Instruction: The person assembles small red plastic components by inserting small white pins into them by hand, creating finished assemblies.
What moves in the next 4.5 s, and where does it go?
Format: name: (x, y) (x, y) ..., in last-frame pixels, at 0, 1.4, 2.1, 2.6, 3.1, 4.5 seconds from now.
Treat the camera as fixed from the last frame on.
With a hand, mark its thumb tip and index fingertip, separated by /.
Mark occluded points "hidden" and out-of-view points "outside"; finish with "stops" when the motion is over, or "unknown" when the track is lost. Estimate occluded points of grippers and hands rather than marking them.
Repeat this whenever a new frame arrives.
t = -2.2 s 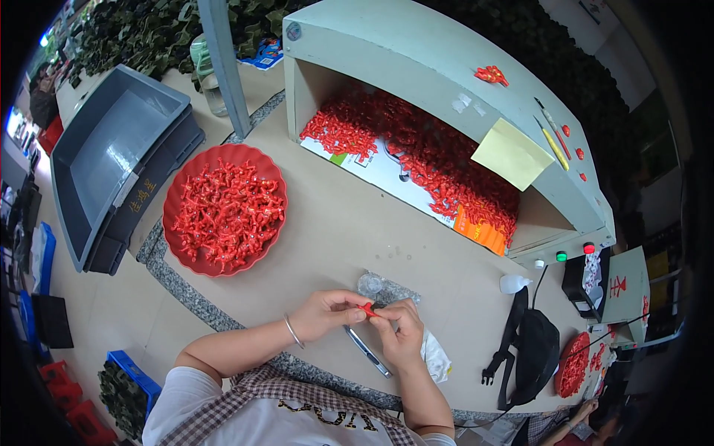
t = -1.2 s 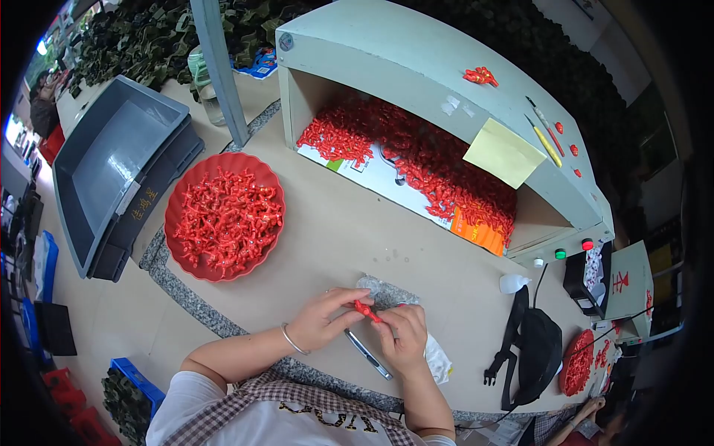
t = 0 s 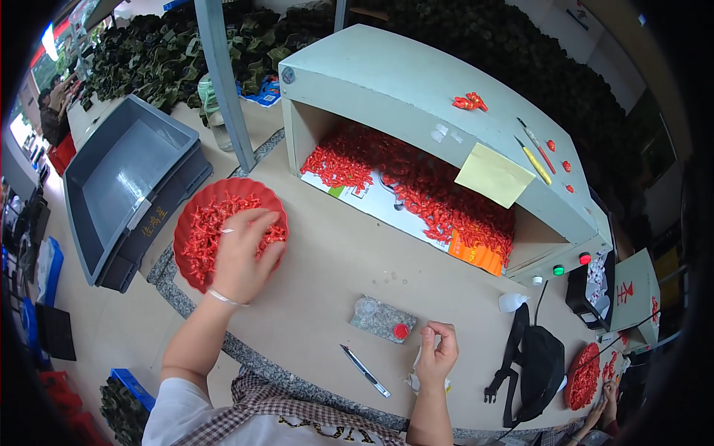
red plastic figure torso: hidden (345, 306) (349, 303) (357, 319) (354, 336) (355, 324)
small red plastic limb: hidden hidden (390, 199) (371, 323) (368, 338) (410, 336)
left hand: (280, 244)/(275, 217) (340, 296)/(352, 292) (344, 304)/(355, 296) (360, 326)/(364, 317) (359, 342)/(364, 331) (352, 330)/(361, 319)
right hand: (428, 329)/(429, 326) (389, 227)/(392, 223) (380, 203)/(385, 198) (377, 327)/(381, 313) (371, 337)/(370, 345) (414, 331)/(413, 346)

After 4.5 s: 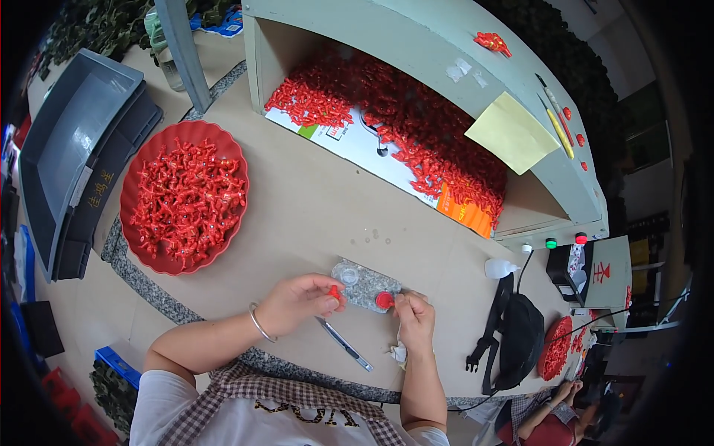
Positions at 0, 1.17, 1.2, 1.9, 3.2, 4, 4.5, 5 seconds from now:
red plastic figure torso: (335, 293) (344, 304) (345, 305) (344, 309) (343, 304) (341, 304) (341, 298) (341, 298)
small red plastic limb: (394, 302) (368, 323) (363, 323) (349, 317) (348, 310) (347, 308) stops
left hand: (331, 302)/(342, 287) (335, 308)/(350, 297) (336, 309)/(351, 298) (336, 316)/(350, 303) (333, 307)/(344, 299) (333, 305)/(343, 298) (334, 302)/(345, 291) (333, 302)/(344, 291)
right hand: (399, 296)/(397, 313) (378, 323)/(383, 326) (367, 325)/(374, 326) (346, 321)/(359, 320) (343, 312)/(357, 310) (339, 312)/(355, 309) stops

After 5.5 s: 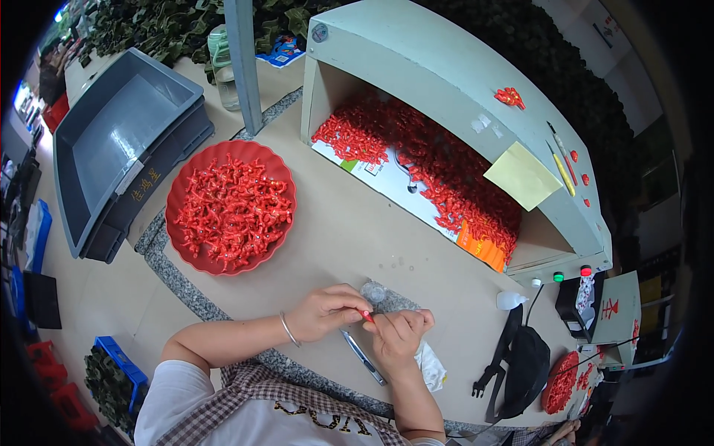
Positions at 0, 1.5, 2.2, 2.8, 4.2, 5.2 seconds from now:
red plastic figure torso: (366, 316) (358, 289) (370, 311) (365, 314) (355, 294) (357, 300)
small red plastic limb: (370, 320) (349, 284) hidden hidden hidden hidden
small red plastic limb: hidden hidden (382, 305) (373, 310) (408, 317) (409, 321)
left hand: (358, 316)/(368, 309) (354, 298)/(366, 278) (360, 314)/(370, 307) (355, 312)/(364, 305) (343, 289)/(357, 291) (354, 310)/(364, 303)
right hand: (363, 322)/(377, 320) (487, 244)/(496, 230) (391, 308)/(391, 295) (378, 309)/(381, 308) (415, 320)/(417, 317) (416, 317)/(416, 325)

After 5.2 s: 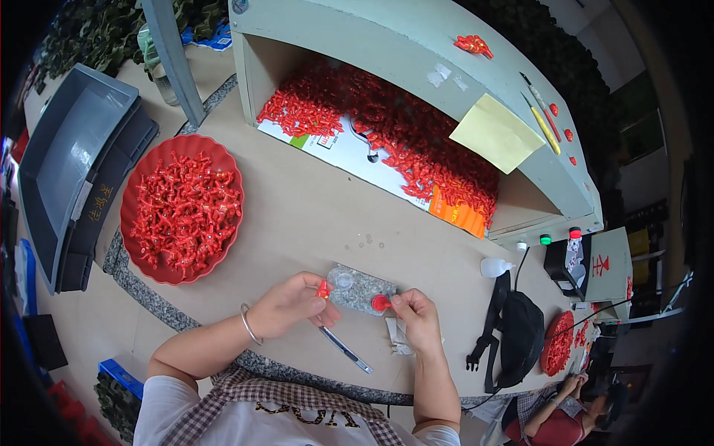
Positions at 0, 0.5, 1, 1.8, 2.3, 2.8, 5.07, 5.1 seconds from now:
red plastic figure torso: (324, 290) (327, 301) (326, 298) (338, 307) (338, 308) (337, 308) (335, 299) (335, 299)
small red plastic limb: (387, 302) (387, 302) (390, 302) (346, 320) (341, 318) (343, 317) (339, 307) (339, 307)
right hand: (394, 296)/(395, 305) (393, 296)/(395, 304) (396, 294)/(399, 303) (344, 329)/(359, 323) (338, 328)/(348, 327) (339, 323)/(349, 322) (336, 310)/(352, 309) (336, 309)/(351, 309)

